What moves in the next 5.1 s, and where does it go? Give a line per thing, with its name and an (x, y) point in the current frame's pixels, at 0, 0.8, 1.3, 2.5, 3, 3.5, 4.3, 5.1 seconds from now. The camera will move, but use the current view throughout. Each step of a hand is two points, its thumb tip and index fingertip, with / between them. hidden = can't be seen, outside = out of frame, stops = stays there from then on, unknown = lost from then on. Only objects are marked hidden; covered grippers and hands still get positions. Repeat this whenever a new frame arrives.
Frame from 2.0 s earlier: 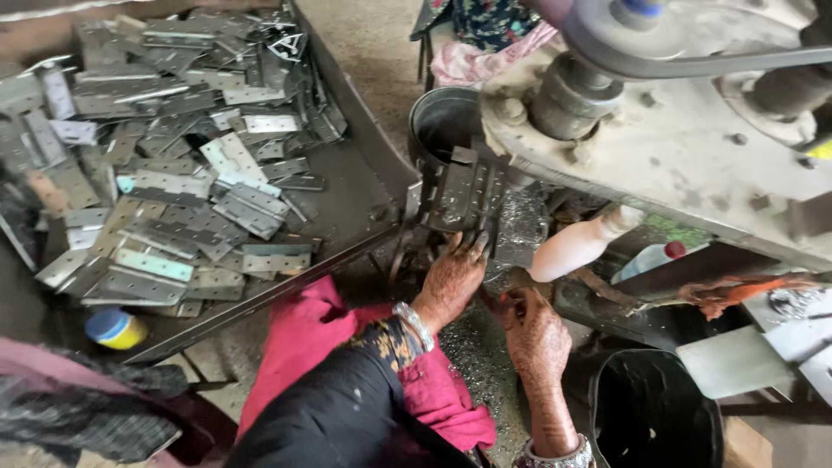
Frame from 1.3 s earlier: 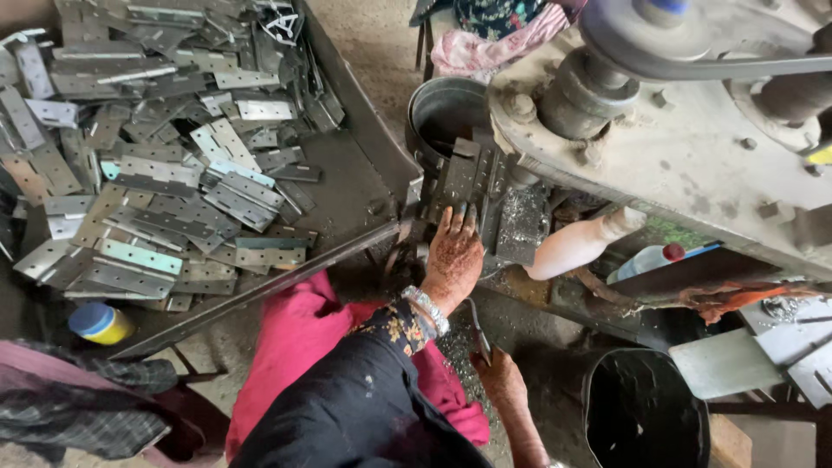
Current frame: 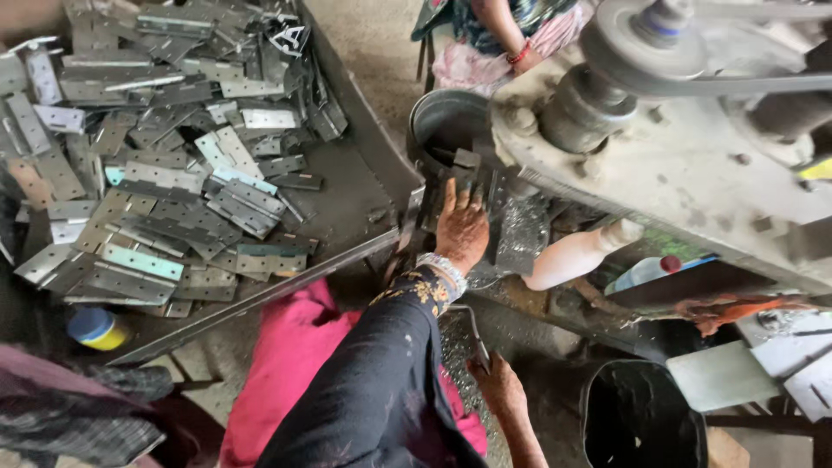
bent metal lever handle: (478, 344) (491, 317) (475, 341) (476, 339) (476, 334) (487, 335) (483, 315) (483, 315)
steel hinge: (478, 192) (465, 235) (465, 226) (473, 209) (481, 208) (477, 195) stops
steel hinge: (298, 181) (298, 181) (298, 181) (298, 181) (298, 181) (298, 181) (285, 167) (334, 198)
left hand: (484, 221)/(482, 204) (473, 271)/(465, 264) (474, 259)/(466, 231) (480, 244)/(476, 226) (480, 238)/(475, 222) (453, 233)/(447, 227) (305, 184)/(304, 173) (343, 202)/(344, 200)
right hand: (466, 360)/(485, 359) (507, 300)/(520, 296) (472, 350)/(493, 350) (471, 357)/(488, 356) (477, 352)/(494, 348) (500, 345)/(512, 324) (505, 306)/(513, 285) (504, 302)/(514, 284)

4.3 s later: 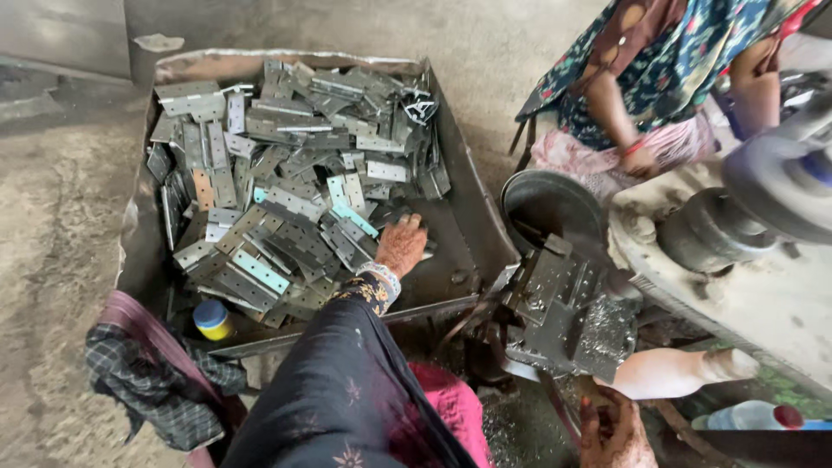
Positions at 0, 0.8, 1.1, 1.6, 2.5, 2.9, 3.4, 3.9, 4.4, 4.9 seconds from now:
bent metal lever handle: (560, 407) (560, 407) (560, 407) (560, 407) (555, 418) (559, 426) (553, 431) (544, 443) (566, 435) (569, 434)
steel hinge: (406, 221) (441, 256) (490, 308) (597, 399) (571, 320) (580, 312) (586, 294) (585, 282) (567, 373) (572, 342)
left hand: (411, 236)/(412, 226) (440, 260)/(441, 258) (484, 297)/(481, 282) (579, 401)/(576, 382) (563, 348)/(562, 324) (574, 339)/(567, 319) (577, 324)/(575, 301) (581, 314)/(581, 287) (551, 375)/(560, 367) (566, 371)/(569, 335)
right hand: (590, 411)/(602, 391) (589, 407)/(603, 390) (578, 410)/(597, 388) (601, 427)/(597, 389) (563, 443)/(589, 434) (557, 448)/(574, 443) (553, 452)/(553, 453) (537, 461)/(567, 455) (564, 441)/(601, 427) (563, 451)/(585, 450)

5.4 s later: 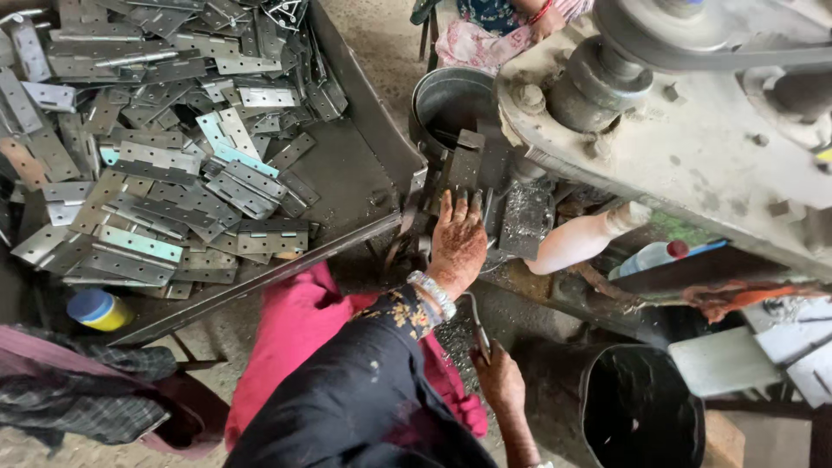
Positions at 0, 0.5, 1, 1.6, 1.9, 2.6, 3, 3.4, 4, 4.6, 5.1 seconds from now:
bent metal lever handle: (478, 331) (484, 328) (481, 325) (500, 313) (500, 313) (500, 313) (500, 313) (500, 313) (487, 323) (486, 332) (488, 330)
steel hinge: (478, 208) (482, 199) (484, 191) (494, 184) (494, 184) (494, 184) (494, 184) hidden hidden hidden hidden
steel hinge: (291, 151) (291, 151) (291, 151) (291, 151) (307, 148) (402, 220) (515, 291) (493, 243) (489, 208) (491, 204) (491, 197)
left hand: (486, 240)/(479, 215) (484, 228)/(481, 207) (480, 221)/(478, 203) (385, 211)/(377, 213) (321, 160)/(316, 161) (397, 213)/(389, 203) (522, 294)/(506, 281) (486, 240)/(477, 223) (490, 240)/(481, 214) (491, 236)/(487, 212) (494, 223)/(489, 204)
right hand: (473, 343)/(492, 338) (477, 345)/(491, 345) (479, 346)/(494, 343) (521, 324)/(543, 296) (524, 299)/(537, 284) (511, 304)/(527, 274) (518, 305)/(523, 284) (525, 301)/(536, 283) (489, 336)/(506, 330) (479, 348)/(496, 345) (484, 347)/(503, 343)

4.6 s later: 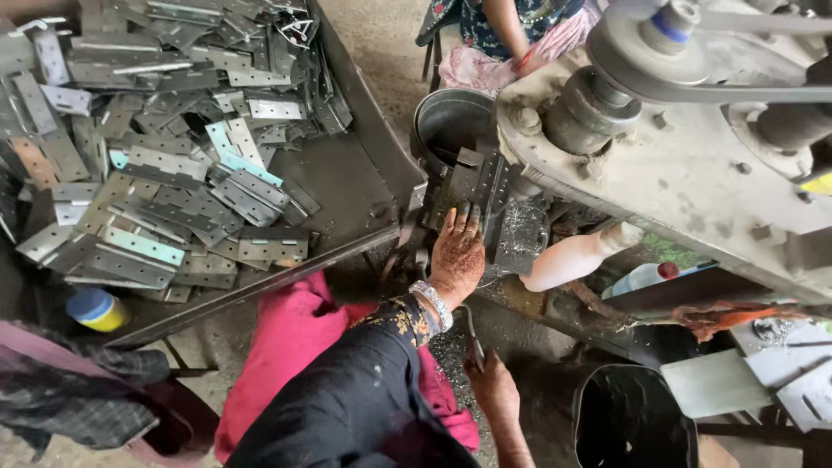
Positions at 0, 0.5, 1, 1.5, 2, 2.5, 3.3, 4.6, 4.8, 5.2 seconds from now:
bent metal lever handle: (473, 342) (474, 340) (475, 325) (489, 332) (472, 320) (478, 330) (478, 329) (475, 333) (476, 336) (464, 351)
steel hinge: (476, 214) (477, 209) (474, 211) (483, 236) (465, 228) (468, 226) (474, 219) (476, 211) (481, 209) (472, 197)
left hand: (477, 247)/(474, 223) (480, 234)/(476, 216) (480, 246)/(472, 220) (495, 254)/(488, 255) (473, 256)/(467, 234) (475, 254)/(468, 234) (478, 250)/(471, 232) (475, 243)/(474, 223) (478, 238)/(474, 219) (480, 234)/(476, 221)
right hand: (466, 358)/(483, 355) (471, 357)/(490, 353) (484, 333)/(506, 316) (500, 318)/(515, 303) (485, 331)/(500, 314) (473, 344)/(494, 328) (475, 347)/(492, 346) (477, 349)/(493, 347) (477, 353)/(489, 350) (466, 354)/(478, 352)

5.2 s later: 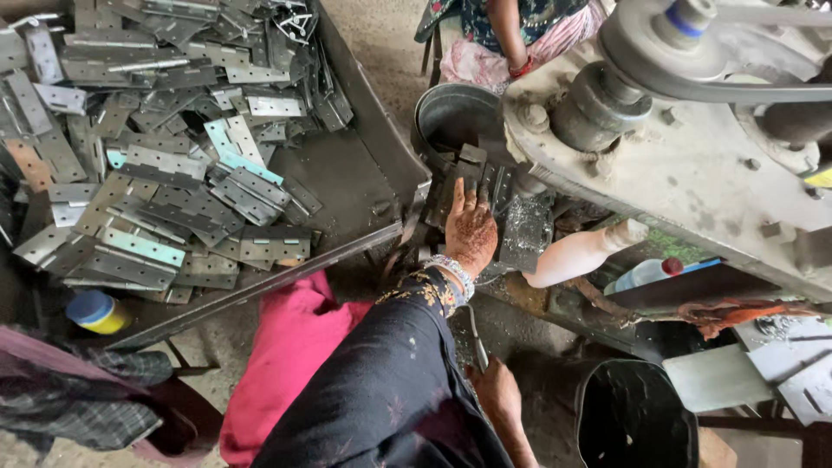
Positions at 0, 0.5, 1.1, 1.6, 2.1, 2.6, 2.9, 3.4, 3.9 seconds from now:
bent metal lever handle: (477, 344) (497, 327) (497, 327) (497, 327) (501, 321) (487, 333) (485, 345) (488, 344) (486, 331)
steel hinge: (276, 244) (271, 254) (344, 210) (394, 231) (499, 248) (496, 217) (498, 216) (499, 206) (499, 199)
left hand: (500, 228)/(496, 215) (304, 229)/(302, 233) (349, 217)/(348, 205) (386, 212)/(384, 199) (493, 273)/(490, 242) (498, 249)/(492, 230) (500, 247)/(499, 222) (496, 240)/(494, 220) (497, 227)/(497, 205)
right hand: (479, 348)/(491, 346) (514, 323)/(531, 312) (518, 316)/(537, 305) (514, 324)/(530, 315) (499, 323)/(519, 311) (485, 349)/(499, 350) (484, 359)/(497, 361) (481, 356)/(500, 356) (491, 347)/(513, 332)

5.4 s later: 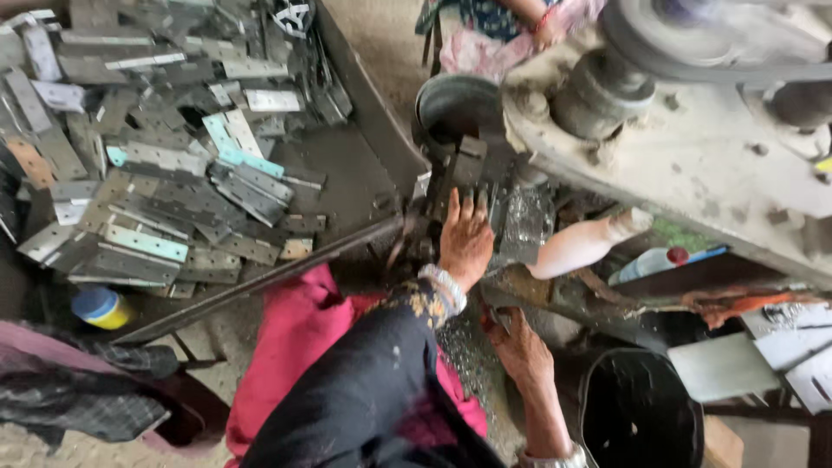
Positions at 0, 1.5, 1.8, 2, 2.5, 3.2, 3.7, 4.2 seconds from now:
steel hinge: (485, 205) (492, 189) (492, 189) (492, 189) (492, 189) (492, 189) (492, 189) hidden
steel hinge: (254, 190) (254, 190) (254, 190) (254, 190) (303, 197) (374, 211) (482, 248) (479, 223)
left hand: (486, 240)/(479, 226) (273, 243)/(276, 229) (323, 211)/(322, 206) (335, 201)/(337, 194) (316, 201)/(314, 192) (369, 207)/(357, 195) (462, 249)/(478, 238) (484, 254)/(475, 231)
right hand: (484, 343)/(500, 335) (508, 315)/(522, 294) (508, 307)/(523, 291) (512, 306)/(527, 292) (513, 308)/(526, 297) (507, 308)/(519, 294) (513, 311)/(523, 290) (491, 337)/(512, 327)

